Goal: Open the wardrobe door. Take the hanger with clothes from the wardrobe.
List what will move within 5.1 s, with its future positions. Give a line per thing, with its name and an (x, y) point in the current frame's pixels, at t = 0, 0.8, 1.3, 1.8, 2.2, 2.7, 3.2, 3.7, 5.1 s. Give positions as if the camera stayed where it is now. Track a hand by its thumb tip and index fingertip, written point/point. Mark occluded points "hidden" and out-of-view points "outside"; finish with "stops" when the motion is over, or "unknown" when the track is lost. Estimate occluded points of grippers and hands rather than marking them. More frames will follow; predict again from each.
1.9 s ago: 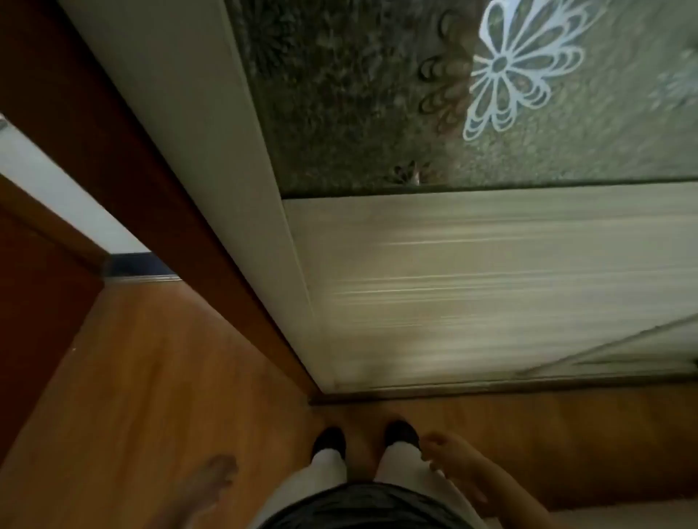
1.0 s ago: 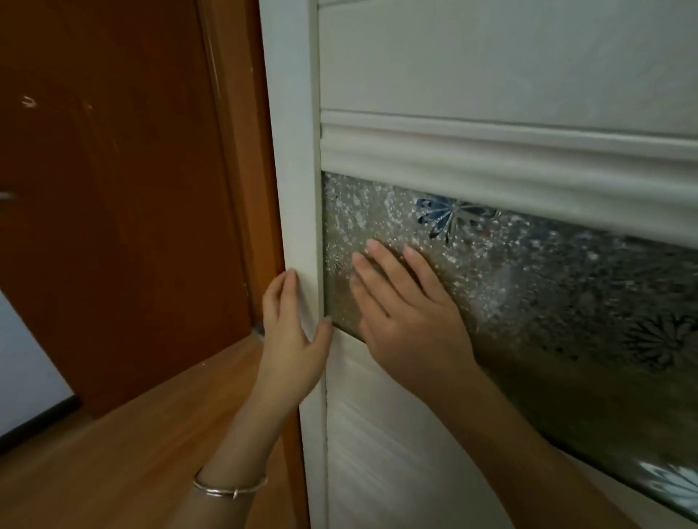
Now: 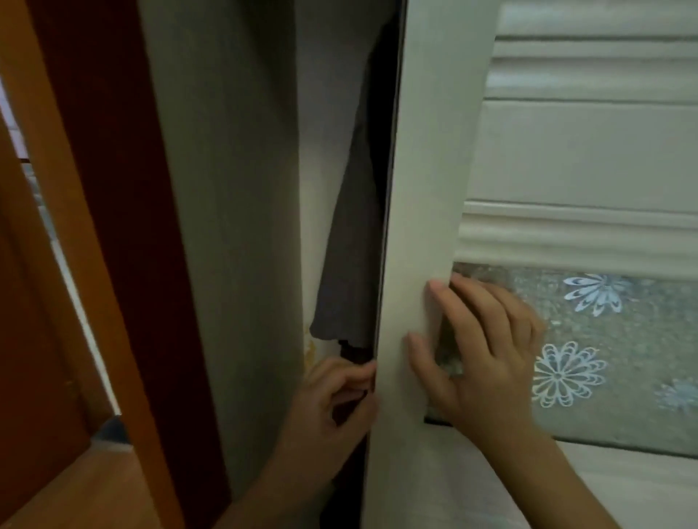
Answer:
white sliding wardrobe door: (556, 305) outside outside outside outside hidden hidden hidden hidden
navy shorts on purple hanger: hidden (447, 169) (447, 169) (447, 169) (447, 169) (447, 169) (398, 182) (394, 149) (415, 146)
black drawstring pants on purple hanger: hidden (448, 233) (448, 233) (448, 233) (448, 233) (448, 233) (442, 181) (441, 152) (532, 150)
left hand: (383, 395)/(394, 363) outside/(695, 395) outside outside outside (547, 201)/(536, 204) (431, 27)/(418, 31) outside/(420, 13) outside
right hand: (414, 322)/(438, 277) outside outside outside outside (622, 226)/(587, 219) outside (443, 12)/(447, 5) outside

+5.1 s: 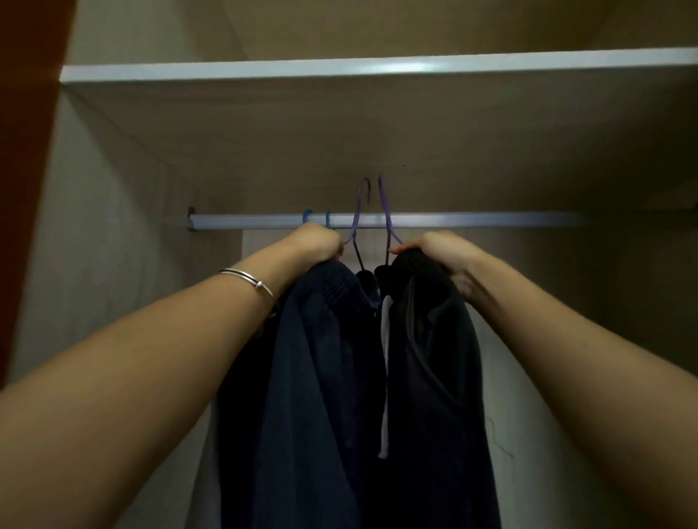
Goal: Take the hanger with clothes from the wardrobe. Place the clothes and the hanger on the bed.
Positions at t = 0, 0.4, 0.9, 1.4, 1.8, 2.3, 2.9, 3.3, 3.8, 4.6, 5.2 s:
navy shorts on purple hanger: (316, 393) outside hidden hidden hidden hidden hidden hidden hidden hidden hidden
black drawstring pants on purple hanger: (436, 393) outside outside hidden hidden hidden hidden hidden hidden hidden hidden
left hand: (337, 248)/(344, 254) (330, 392)/(349, 405) unknown
right hand: (394, 255)/(396, 257) (424, 398)/(474, 426) unknown

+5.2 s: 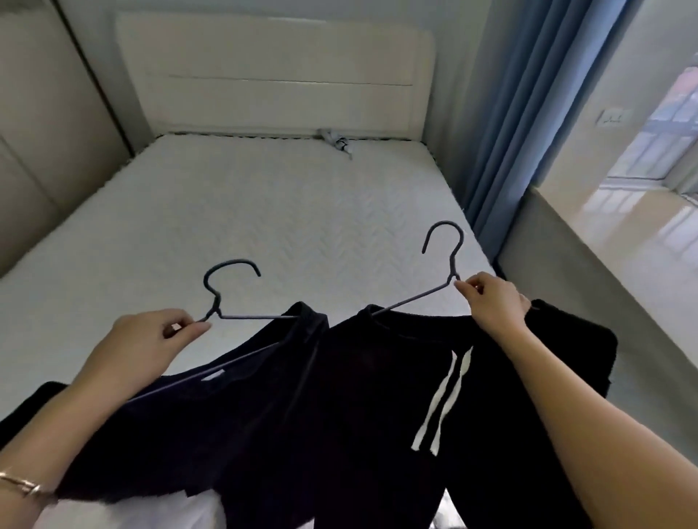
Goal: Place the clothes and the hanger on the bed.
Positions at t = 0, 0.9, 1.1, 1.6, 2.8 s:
navy shorts on purple hanger: (207, 436) (226, 403) (189, 405) (82, 404) (330, 388)
black drawstring pants on purple hanger: (480, 414) (424, 338) stops
left hand: (208, 316)/(196, 340) (208, 300)/(198, 312) (163, 279)/(151, 291) (7, 236)/(14, 248) (262, 357)/(268, 366)
right hand: (460, 275)/(463, 283) (272, 307)/(265, 299) (242, 287)/(238, 294) (189, 229)/(198, 234) (380, 350)/(379, 354)

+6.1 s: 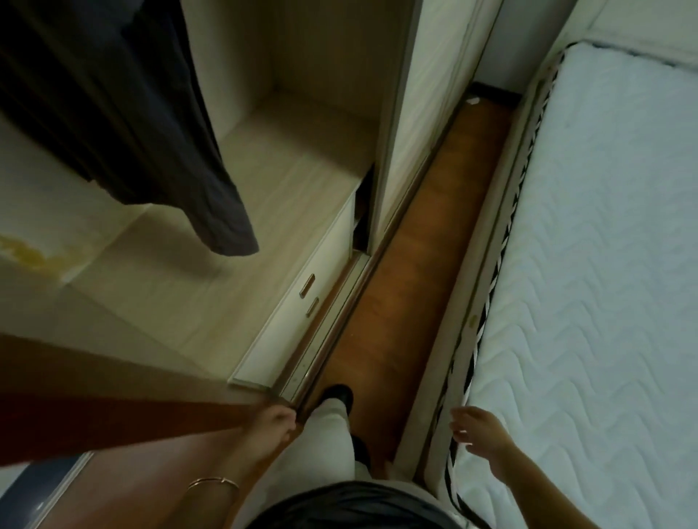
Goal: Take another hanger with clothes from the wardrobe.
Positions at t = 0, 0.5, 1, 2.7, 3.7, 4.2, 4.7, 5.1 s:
gray T-shirt on blue hanger: (142, 120) (142, 120) (142, 120) hidden (527, 403) outside outside outside
black Li-Ning T-shirt on blue hanger: (38, 131) (38, 131) (38, 131) outside (270, 232) (309, 491) outside outside
right hand: (457, 417)/(452, 420) (439, 320)/(438, 317) (337, 115)/(336, 118) unknown

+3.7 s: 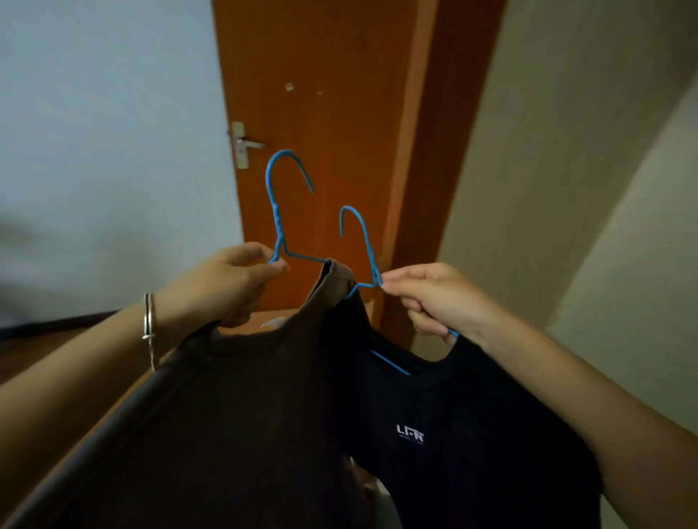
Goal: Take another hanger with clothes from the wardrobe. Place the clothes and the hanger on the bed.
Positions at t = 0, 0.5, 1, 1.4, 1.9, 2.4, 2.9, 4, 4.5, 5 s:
gray T-shirt on blue hanger: (218, 431) (125, 404) (137, 372) (130, 356) (49, 357) outside outside outside outside outside
black Li-Ning T-shirt on blue hanger: (464, 436) (289, 378) (251, 326) (238, 295) (152, 276) outside outside outside outside outside
left hand: (288, 261)/(288, 272) (162, 233)/(167, 237) (122, 253)/(127, 253) (98, 258)/(97, 264) outside outside outside unknown
right hand: (383, 285)/(372, 282) (265, 245)/(258, 246) (226, 247)/(223, 252) (204, 231)/(202, 235) (89, 237)/(89, 242) outside outside unknown

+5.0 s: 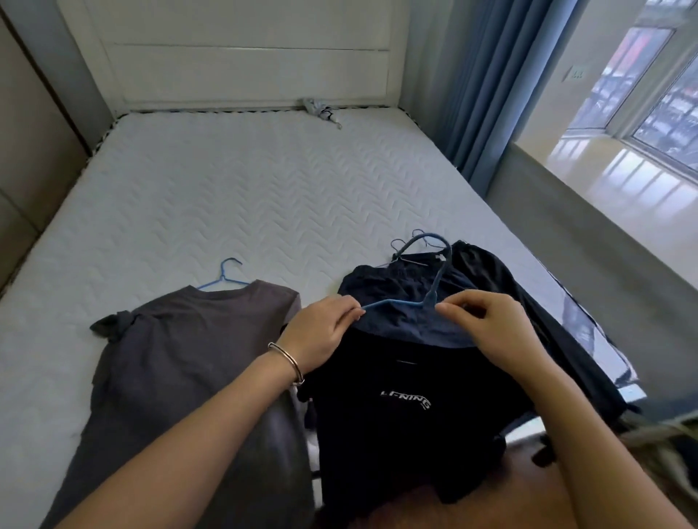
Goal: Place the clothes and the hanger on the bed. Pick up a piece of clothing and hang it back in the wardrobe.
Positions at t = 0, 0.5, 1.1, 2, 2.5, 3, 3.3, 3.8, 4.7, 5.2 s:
black Li-Ning T-shirt on blue hanger: (414, 425) (441, 423) (365, 279) (353, 364) (354, 366) (361, 360) (359, 355) (359, 355) (347, 322) (347, 321)
left hand: (362, 305)/(355, 315) (430, 304)/(417, 310) (322, 122)/(316, 122) (316, 394)/(314, 396) (318, 423)/(320, 420) (344, 406)/(347, 404) (368, 441)/(374, 436) (336, 380)/(338, 379) (317, 318)/(304, 309) (314, 300)/(301, 291)
right hand: (435, 307)/(436, 314) (579, 302)/(560, 293) (412, 122)/(409, 108) (420, 363)/(429, 360) (442, 401)/(442, 394) (458, 405)/(457, 403) (478, 406)/(474, 412) (424, 336)/(422, 339) (347, 250)/(349, 245) (341, 229)/(343, 233)

